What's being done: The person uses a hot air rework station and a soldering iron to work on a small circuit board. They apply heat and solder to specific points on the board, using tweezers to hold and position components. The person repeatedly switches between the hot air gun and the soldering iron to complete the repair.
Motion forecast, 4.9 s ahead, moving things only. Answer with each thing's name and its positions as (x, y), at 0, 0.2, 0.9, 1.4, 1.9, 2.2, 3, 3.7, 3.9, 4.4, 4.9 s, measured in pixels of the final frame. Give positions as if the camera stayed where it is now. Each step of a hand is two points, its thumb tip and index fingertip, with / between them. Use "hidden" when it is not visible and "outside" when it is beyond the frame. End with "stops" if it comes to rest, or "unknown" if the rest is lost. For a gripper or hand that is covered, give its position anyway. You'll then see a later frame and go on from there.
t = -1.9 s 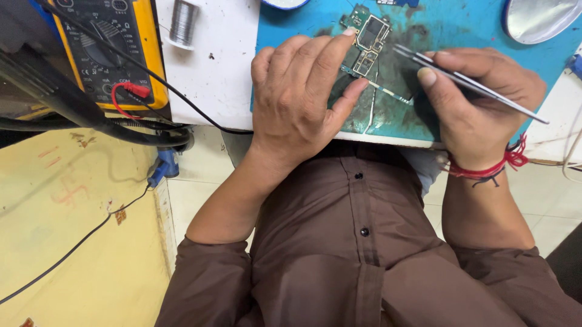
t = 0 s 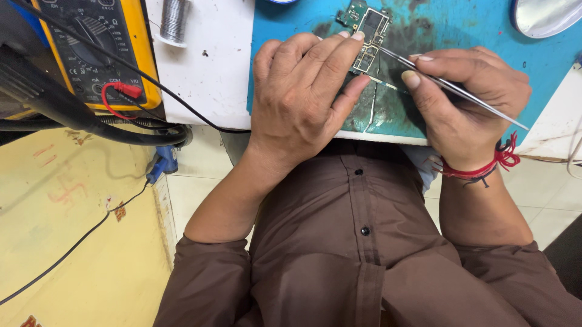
metal tweezers: (453, 88) (481, 84) (478, 82) (476, 91) (469, 90) (474, 91) (474, 93) (476, 91) stops
left hand: (358, 81)/(356, 34) (360, 81)/(356, 36) (358, 82)/(356, 36) (363, 85)/(355, 38) (407, 113)/(388, 50) (412, 128)/(405, 44) (414, 118)/(392, 40) (384, 77)/(368, 37) (363, 88)/(345, 53) stops
right hand: (412, 76)/(424, 70) (436, 68)/(445, 64) (434, 62)/(452, 56) (439, 73)/(455, 67) (428, 73)/(447, 61) (430, 74)/(450, 61) (436, 72)/(455, 67) (436, 71)/(455, 65) (435, 73)/(459, 63) (438, 70)/(462, 64) (438, 68)/(460, 63)

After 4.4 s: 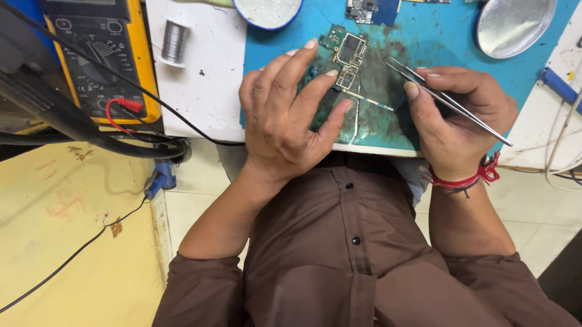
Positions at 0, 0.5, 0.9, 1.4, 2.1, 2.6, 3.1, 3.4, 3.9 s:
metal tweezers: (448, 102) (449, 99) (438, 102) (426, 102) (423, 101) (426, 95) (436, 99) (444, 130) (332, 196)
black and yellow hot air gun: (24, 86) (24, 86) (24, 86) (24, 86) (24, 86) (24, 86) (24, 86) outside (335, 156)
left hand: (347, 102)/(331, 73) (347, 100)/(330, 73) (349, 101)/(332, 71) (347, 104)/(334, 74) (346, 102)/(335, 73) (346, 106)/(334, 82) (69, 136)/(28, 121) (59, 137)/(43, 118) (295, 192)/(262, 176)
right hand: (413, 83)/(434, 78) (413, 81)/(432, 77) (401, 91)/(416, 85) (388, 94)/(403, 85) (385, 93)/(400, 85) (389, 90)/(409, 77) (403, 85)/(423, 76) (411, 119)/(423, 112) (316, 197)/(310, 212)

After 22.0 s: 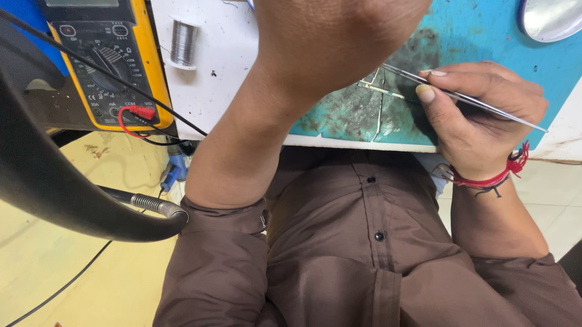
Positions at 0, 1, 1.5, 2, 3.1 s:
black and yellow hot air gun: (45, 182) (44, 184) (48, 186) (48, 187) (48, 195)
left hand: outside outside outside outside/(275, 5) (257, 10)/(255, 17)

